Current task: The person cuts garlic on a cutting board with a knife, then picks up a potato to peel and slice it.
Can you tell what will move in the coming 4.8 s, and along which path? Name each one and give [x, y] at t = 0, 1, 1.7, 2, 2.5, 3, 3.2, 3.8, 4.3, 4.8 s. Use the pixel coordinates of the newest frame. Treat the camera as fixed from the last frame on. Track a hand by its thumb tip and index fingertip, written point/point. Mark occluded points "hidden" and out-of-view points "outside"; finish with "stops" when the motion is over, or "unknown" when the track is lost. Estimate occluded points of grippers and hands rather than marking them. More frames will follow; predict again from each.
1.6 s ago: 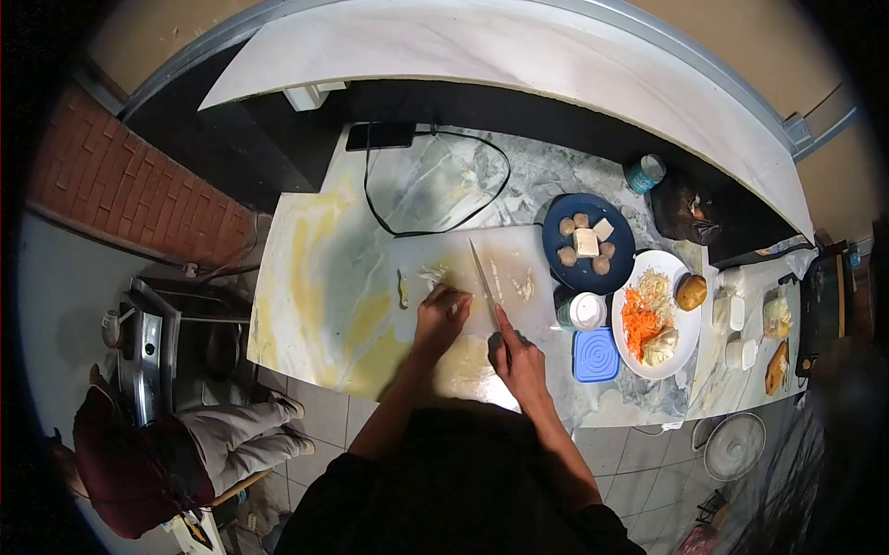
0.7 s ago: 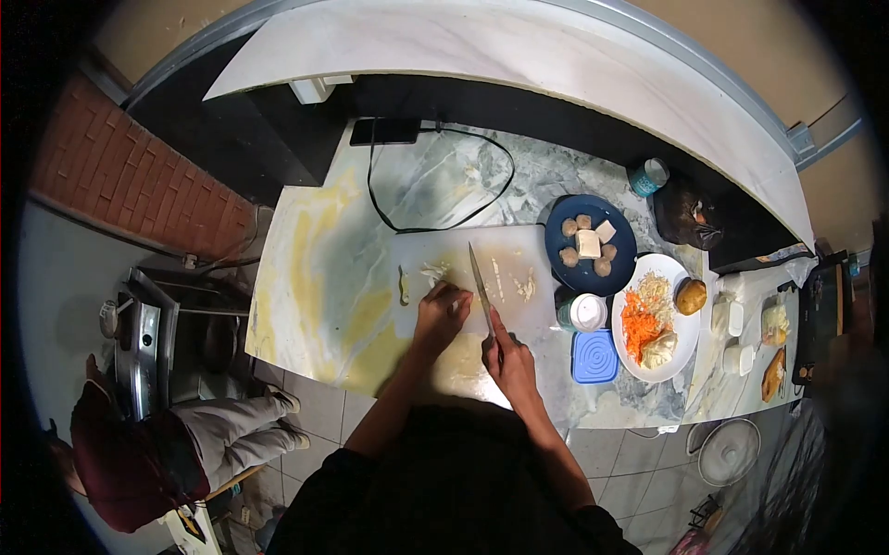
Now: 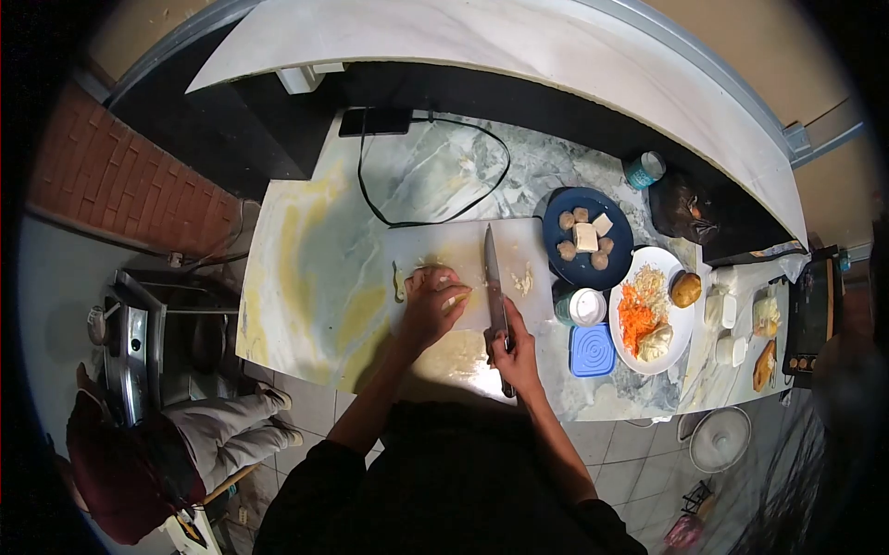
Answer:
kitchen knife with black handle: [496, 300] [485, 293] [471, 294] [476, 301] [473, 298] [475, 301] [480, 301] [476, 299] [474, 301] [479, 308]
right hand: [497, 339]/[502, 298] [490, 342]/[495, 298] [481, 346]/[482, 301] [486, 355]/[487, 311] [482, 353]/[486, 306] [485, 354]/[487, 310] [489, 354]/[490, 309] [485, 356]/[487, 308] [483, 353]/[485, 309] [493, 365]/[492, 317]

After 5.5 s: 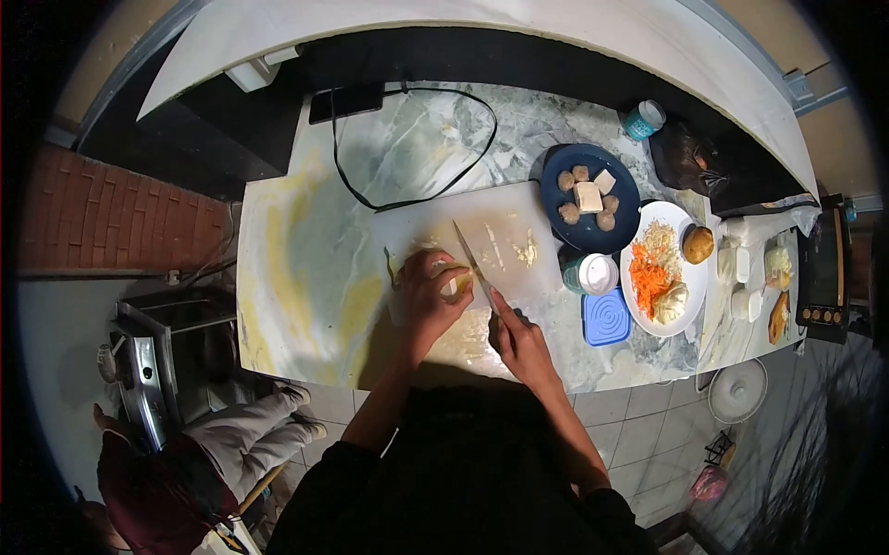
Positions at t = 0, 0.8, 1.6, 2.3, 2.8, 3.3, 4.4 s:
kitchen knife with black handle: [483, 282] [505, 285] [513, 284] [520, 280] [519, 279] [518, 278] [506, 295]
left hand: [467, 285]/[465, 274] [455, 282]/[453, 269] [435, 260]/[440, 249] [487, 258]/[486, 251] [479, 243]/[480, 244] [468, 258]/[477, 246] [466, 242]/[484, 216]
right hand: [504, 333]/[497, 289] [508, 319]/[515, 285] [516, 309]/[521, 281] [518, 315]/[524, 290] [518, 314]/[528, 285] [518, 315]/[527, 286] [513, 341]/[517, 307]

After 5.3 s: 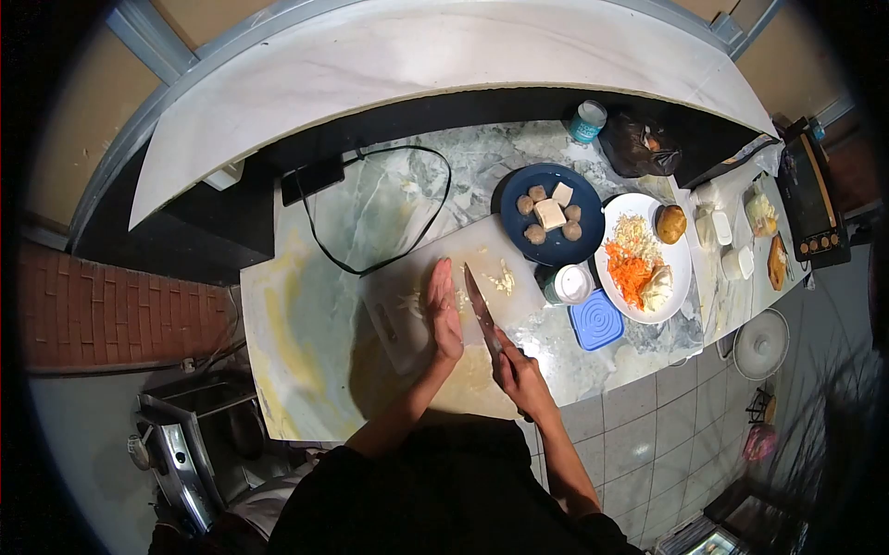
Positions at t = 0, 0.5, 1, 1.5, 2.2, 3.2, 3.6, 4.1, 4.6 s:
kitchen knife with black handle: [486, 325] [473, 337] [484, 337] [630, 320] [663, 298] [642, 317] [618, 314] [527, 311] [500, 311]
bunch of chopped garlic bits: [463, 301] [457, 301] [467, 294] [637, 261] [651, 246] [629, 229] stops
left hand: [442, 300]/[439, 261] [442, 302]/[437, 261] [442, 300]/[446, 253] [638, 253]/[647, 205] [656, 242]/[660, 208] [489, 258]/[497, 246] [458, 287]/[466, 270] [467, 286]/[464, 282] [431, 278]/[429, 280]
right hand: [504, 357]/[498, 326] [488, 367]/[486, 336] [495, 368]/[497, 334] [621, 358]/[638, 325] [652, 315]/[667, 299] [637, 330]/[635, 322] [608, 334]/[606, 328] [526, 341]/[523, 336] [503, 344]/[503, 339]

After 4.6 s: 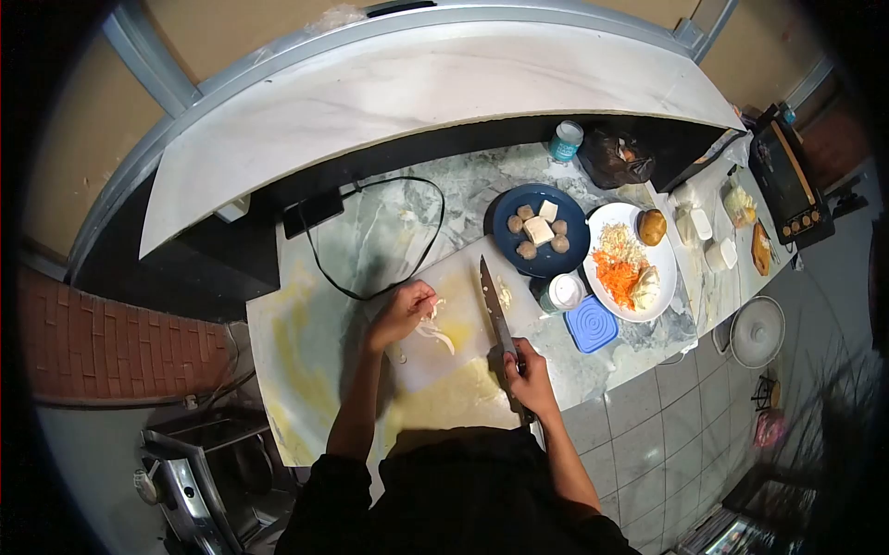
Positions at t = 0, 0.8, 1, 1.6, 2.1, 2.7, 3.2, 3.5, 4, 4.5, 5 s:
kitchen knife with black handle: [500, 323] [493, 334] [487, 334] [474, 334] [468, 326] [462, 319] [457, 319] [461, 325] [465, 323] [458, 322] [458, 321]
small bunch of pale garlic slivers: [431, 321] [436, 308] [437, 308] [439, 304] [437, 304] [438, 304] [435, 305] stops
left hand: [434, 298]/[432, 301] [437, 304]/[441, 297] [434, 307]/[439, 301] [439, 310]/[440, 303] stops
right hand: [506, 354]/[506, 349] [499, 359]/[501, 348] [496, 364]/[496, 346] [486, 374]/[485, 327] [481, 369]/[478, 324] [480, 363]/[471, 320] [477, 360]/[464, 322] [478, 369]/[470, 330] [483, 369]/[474, 327] [473, 366]/[466, 326] [476, 362]/[468, 324]

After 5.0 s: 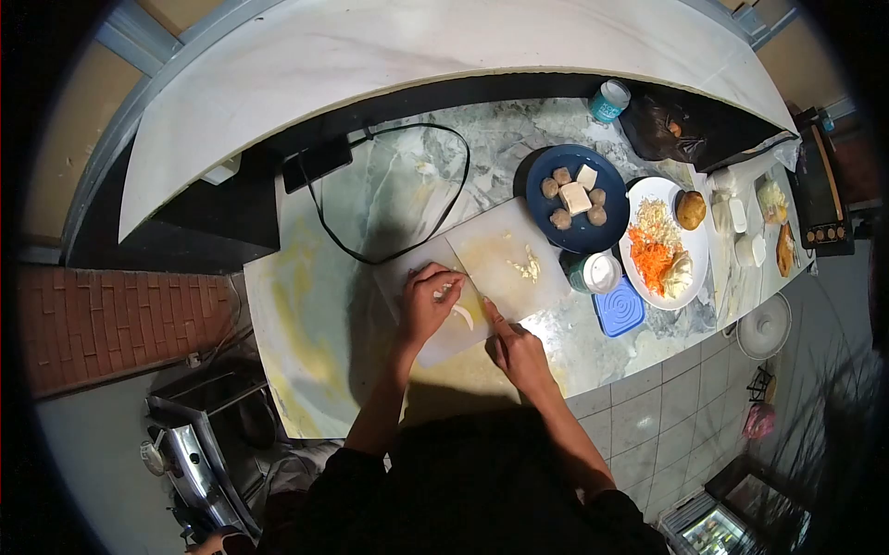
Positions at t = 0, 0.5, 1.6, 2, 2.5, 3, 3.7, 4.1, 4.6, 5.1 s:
kitchen knife with black handle: [479, 293] [482, 295] [482, 295] [479, 296] [495, 301] [485, 299] [482, 292] [493, 295] [480, 294] [493, 299]
right hand: [496, 339]/[490, 298] [500, 342]/[493, 299] [499, 343]/[493, 301] [494, 342]/[488, 301] [514, 344]/[504, 307] [504, 341]/[494, 303] [502, 337]/[493, 298] [511, 338]/[501, 301] [497, 342]/[489, 300] [507, 347]/[503, 304]

